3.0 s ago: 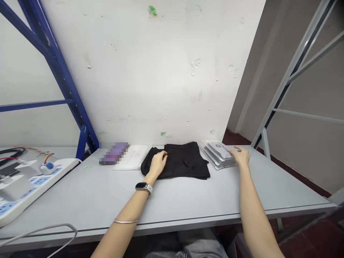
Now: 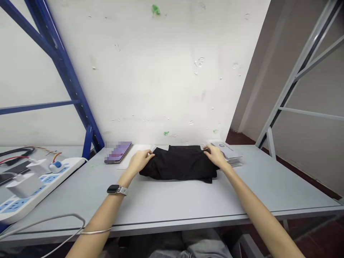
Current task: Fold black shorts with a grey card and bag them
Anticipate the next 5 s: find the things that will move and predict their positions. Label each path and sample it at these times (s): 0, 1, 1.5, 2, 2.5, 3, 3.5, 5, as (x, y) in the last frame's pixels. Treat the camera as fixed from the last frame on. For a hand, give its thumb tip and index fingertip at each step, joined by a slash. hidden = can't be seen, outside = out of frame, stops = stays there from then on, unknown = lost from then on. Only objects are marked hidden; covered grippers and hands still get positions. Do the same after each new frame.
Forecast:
black shorts: (179, 164) (176, 164) (177, 164) (176, 164) (175, 165) (173, 167) (168, 166) (170, 167)
frosted zip bag with logo: (133, 155) (133, 155) (133, 155) (133, 155) (133, 155) (133, 155) (133, 155) (153, 161)
left hand: (153, 154)/(152, 157) (162, 147)/(164, 144) (168, 158)/(169, 157) (165, 165)/(164, 156) (171, 154)/(174, 144) (180, 160)/(178, 153) (163, 152)/(163, 148) (164, 160)/(166, 163)
right hand: (206, 152)/(203, 150) (173, 166)/(174, 156) (183, 159)/(182, 149) (183, 159)/(182, 150) (198, 147)/(197, 141) (196, 147)/(196, 142) (168, 165)/(169, 152) (171, 172)/(168, 157)

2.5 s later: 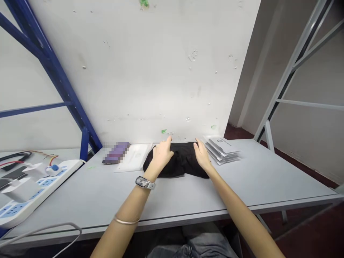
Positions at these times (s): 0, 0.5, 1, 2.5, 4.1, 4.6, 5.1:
frosted zip bag with logo: (134, 157) (134, 157) (134, 157) (150, 159) (160, 154) (161, 154) (165, 152)
left hand: (169, 152)/(171, 142) (178, 157)/(176, 150) (160, 150)/(161, 146) (163, 158)/(164, 160) (170, 154)/(173, 156) (170, 154)/(172, 156) (171, 164)/(171, 160)
right hand: (195, 143)/(195, 138) (194, 144)/(193, 139) (166, 163)/(167, 150) (170, 169)/(166, 155) (166, 162)/(162, 161) (167, 162)/(164, 162) unknown

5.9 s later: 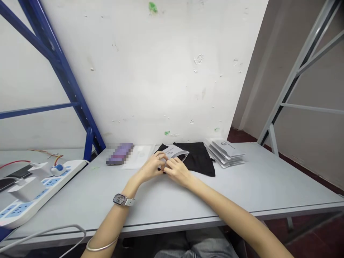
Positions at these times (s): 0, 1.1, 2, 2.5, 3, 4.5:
frosted zip bag with logo: (173, 156) (172, 165) (177, 165) (181, 162) hidden (228, 145)
black shorts: (193, 158) (193, 158) (193, 158) (193, 158) (193, 158) (180, 156)
left hand: (163, 169)/(161, 173) (175, 163)/(177, 157) (173, 164)/(175, 157) (174, 160)/(175, 151) (172, 166)/(174, 157) (158, 163)/(162, 163)
right hand: (166, 168)/(166, 171) (175, 163)/(173, 155) (184, 157)/(185, 151) (188, 154)/(191, 150) unknown

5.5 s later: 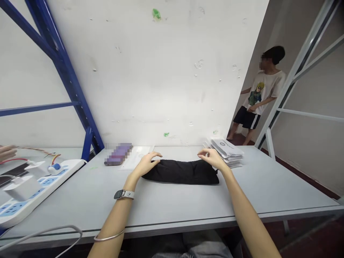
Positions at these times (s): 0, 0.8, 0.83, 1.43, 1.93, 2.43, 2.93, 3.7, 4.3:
black shorts: (180, 171) (178, 180) (177, 180) (172, 170) (171, 161) (172, 162) (172, 162) (172, 163) (173, 167)
left hand: (160, 160)/(162, 158) (176, 177)/(180, 174) (176, 178)/(180, 174) (169, 170)/(173, 167) (165, 156)/(171, 164) (169, 163)/(168, 160) (171, 181)/(175, 165) (169, 169)/(173, 161) unknown
right hand: (199, 157)/(198, 158) (193, 167)/(183, 168) (193, 168)/(183, 168) (182, 184)/(172, 177) (179, 167)/(188, 174) (180, 154)/(181, 155) (176, 185)/(173, 161) (181, 164)/(179, 166) (180, 161)/(180, 149)

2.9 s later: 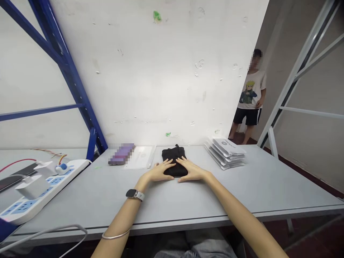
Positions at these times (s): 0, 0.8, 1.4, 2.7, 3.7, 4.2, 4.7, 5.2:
black shorts: (174, 161) (177, 161) (175, 165) (184, 163) (179, 164) (178, 162) (180, 161) (184, 161)
frosted zip bag with logo: (140, 156) (140, 156) (140, 156) (157, 160) (160, 162) (162, 161) (166, 159) (170, 158)
left hand: (174, 180)/(177, 165) (171, 168)/(176, 161) unknown
right hand: (178, 183)/(175, 160) (184, 164)/(181, 165) (182, 160)/(182, 149) (180, 175)/(179, 158) (175, 175)/(171, 163) (172, 170)/(169, 161) (173, 168)/(167, 165) (178, 170)/(175, 157)

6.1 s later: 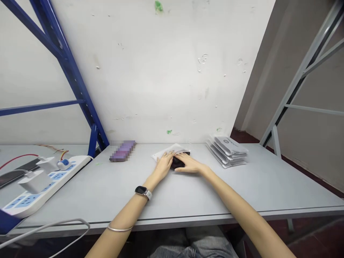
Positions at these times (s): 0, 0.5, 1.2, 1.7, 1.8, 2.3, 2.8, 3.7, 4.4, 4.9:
frosted zip bag with logo: (169, 155) (170, 153) (173, 153) (178, 153) (177, 154) (180, 153) (176, 152) (179, 160) (177, 162) (179, 166)
left hand: (172, 159)/(177, 153) (170, 163)/(178, 155) (173, 162)/(180, 157) (165, 165)/(171, 163) (165, 163)/(169, 163) (170, 165)/(169, 168) (164, 160)/(164, 164) (178, 155)/(179, 152) (177, 158)/(175, 151) (169, 156)/(165, 150)
right hand: (174, 170)/(171, 156) (172, 159)/(169, 156) (172, 158)/(169, 153) (183, 160)/(182, 156) (182, 161)/(180, 156) (172, 163)/(171, 165) (186, 155)/(185, 157) (182, 153)/(180, 148) (179, 158)/(178, 152) (187, 158)/(187, 153)

